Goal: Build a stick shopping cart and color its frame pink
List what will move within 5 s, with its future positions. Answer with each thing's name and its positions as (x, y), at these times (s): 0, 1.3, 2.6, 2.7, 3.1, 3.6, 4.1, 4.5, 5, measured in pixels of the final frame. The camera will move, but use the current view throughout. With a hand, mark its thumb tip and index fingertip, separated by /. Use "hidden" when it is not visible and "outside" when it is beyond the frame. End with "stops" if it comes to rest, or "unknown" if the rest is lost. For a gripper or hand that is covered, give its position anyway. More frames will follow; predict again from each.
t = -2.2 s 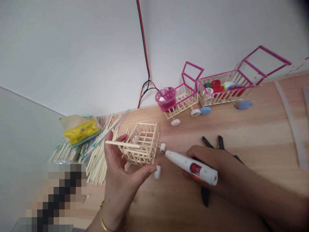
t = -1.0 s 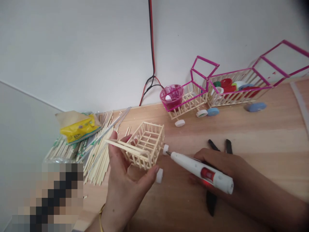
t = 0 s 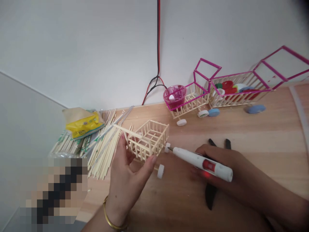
white hot glue gun: (205, 164) (183, 149) stops
left hand: (153, 157)/(134, 134) (139, 143)/(130, 132) stops
right hand: (194, 166)/(200, 170) (174, 158)/(181, 158) (174, 160)/(174, 153) (175, 160)/(174, 153) (174, 160)/(173, 152) (173, 158)/(174, 154) (172, 157)/(174, 153) (176, 165)/(171, 153) (174, 162)/(170, 152)

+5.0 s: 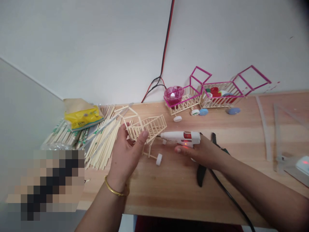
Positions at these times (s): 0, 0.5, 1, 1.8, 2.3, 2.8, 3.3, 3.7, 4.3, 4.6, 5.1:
unpainted stick shopping cart: (147, 130) (148, 129) (148, 129) (148, 129) (148, 130) (149, 134) (153, 135) (149, 141) stops
white hot glue gun: (182, 137) (180, 138) (182, 137) (181, 137) (180, 138) (213, 129) (207, 128) (204, 125) (187, 141) (192, 149) (216, 151)
long translucent glue stick: (266, 128) (266, 128) (266, 128) (266, 128) (266, 128) (266, 128) (266, 128) (266, 128) (266, 128) (266, 128) (269, 121)
left hand: (147, 131)/(135, 124) (147, 131)/(135, 124) (147, 131)/(135, 124) (148, 132)/(137, 124) (148, 133)/(137, 124) (157, 143)/(133, 121) (159, 153)/(132, 121) (129, 141)/(120, 131) (202, 189)/(201, 184) (218, 177)/(209, 163) (246, 180)/(219, 156)
right hand: (173, 148)/(169, 142) (172, 150)/(172, 144) (173, 148)/(171, 144) (173, 148)/(169, 142) (171, 147)/(170, 144) (198, 137)/(190, 134) (195, 136)/(190, 134) (193, 136)/(196, 127) (193, 153)/(191, 145) (196, 172)/(195, 152) (251, 130)/(256, 122)

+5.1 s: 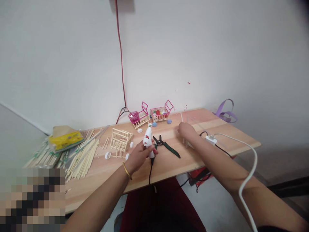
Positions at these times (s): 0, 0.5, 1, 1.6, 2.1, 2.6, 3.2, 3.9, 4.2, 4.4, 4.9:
white hot glue gun: (148, 139) (148, 140) (142, 137) (139, 136) (135, 133) (137, 135) (138, 135) (147, 130) (146, 128) (146, 132) (146, 139)
long translucent glue stick: (182, 125) (176, 129) (201, 121) (191, 141) (196, 132) (189, 133) (183, 139) (194, 135) (189, 130) (182, 137) (173, 139)
left hand: (155, 145)/(153, 143) (152, 145)/(154, 143) (146, 141)/(148, 139) (147, 140)/(143, 139) (144, 139)/(141, 137) (143, 139)/(144, 141) (141, 138)/(144, 136) (145, 149)/(142, 139) (123, 142)/(108, 127) (127, 147)/(108, 128) (123, 145)/(112, 135)
right hand: (172, 130)/(175, 126) (171, 131)/(174, 130) (166, 134)/(164, 138) (158, 136)/(154, 135) (161, 133)/(161, 134) (160, 134)/(160, 134) (148, 141)/(150, 135) (146, 138)/(142, 137) (142, 134)/(142, 135) (141, 137)/(143, 140) (141, 146)/(146, 146)

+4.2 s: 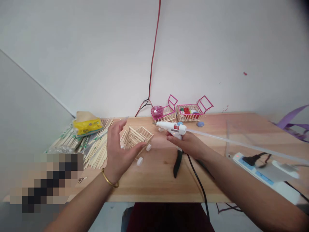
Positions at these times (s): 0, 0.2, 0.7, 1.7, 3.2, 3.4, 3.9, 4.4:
unpainted stick shopping cart: (138, 140) (138, 139) (139, 137) (141, 136) (141, 136) (140, 137) (144, 138) (148, 142)
white hot glue gun: (173, 128) (173, 134) (171, 143) (163, 144) (163, 144) (169, 144) (173, 134) (173, 134)
long translucent glue stick: (246, 146) (227, 151) (204, 147) (197, 147) (199, 148) (201, 145) (206, 144) (213, 147)
left hand: (144, 143)/(128, 122) (146, 147)/(127, 121) (143, 145)/(131, 129) (138, 134)/(132, 132) (138, 134)/(133, 132) (138, 135)/(132, 132) (144, 143)/(134, 133) (149, 151)/(140, 135)
right hand: (167, 137)/(166, 136) (166, 140)/(166, 142) (165, 150)/(170, 151) (157, 149)/(157, 149) (158, 149)/(158, 150) (162, 149)/(162, 150) (162, 142)/(161, 139) (162, 146)/(166, 143)

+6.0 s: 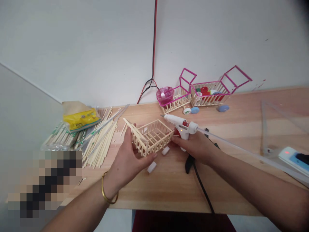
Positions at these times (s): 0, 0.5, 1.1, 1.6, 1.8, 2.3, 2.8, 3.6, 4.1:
left hand: (156, 154)/(139, 125) (157, 155)/(139, 125) (155, 154)/(144, 126) (150, 155)/(143, 124) (150, 156)/(143, 124) (153, 163)/(136, 114) (151, 161)/(137, 116) (152, 155)/(138, 116) (154, 153)/(136, 114)
right hand: (172, 136)/(172, 139) (169, 135)/(166, 137) (172, 139)/(169, 137) (171, 141)/(172, 136) stops

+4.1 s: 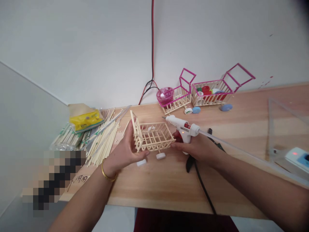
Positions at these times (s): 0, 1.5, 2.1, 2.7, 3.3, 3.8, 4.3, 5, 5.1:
white hot glue gun: (184, 127) (182, 128) (185, 127) (183, 128) (188, 126) (198, 122) (203, 125) (211, 132) (211, 132)
long translucent glue stick: (252, 156) (247, 158) (254, 159) (252, 157) (260, 163) (262, 206) (223, 201) (209, 205) (209, 205)
left hand: (153, 153)/(137, 115) (150, 151)/(140, 118) (151, 158)/(135, 115) (150, 152)/(136, 116) (148, 160)/(133, 115) (145, 155)/(134, 117) stops
right hand: (171, 144)/(174, 140) (170, 143)/(173, 141) (172, 143)/(174, 140) (170, 145)/(172, 140) (173, 140)/(175, 136) (196, 133)/(198, 127) (210, 134)/(205, 127) (170, 156)/(164, 119) (167, 154)/(161, 121)

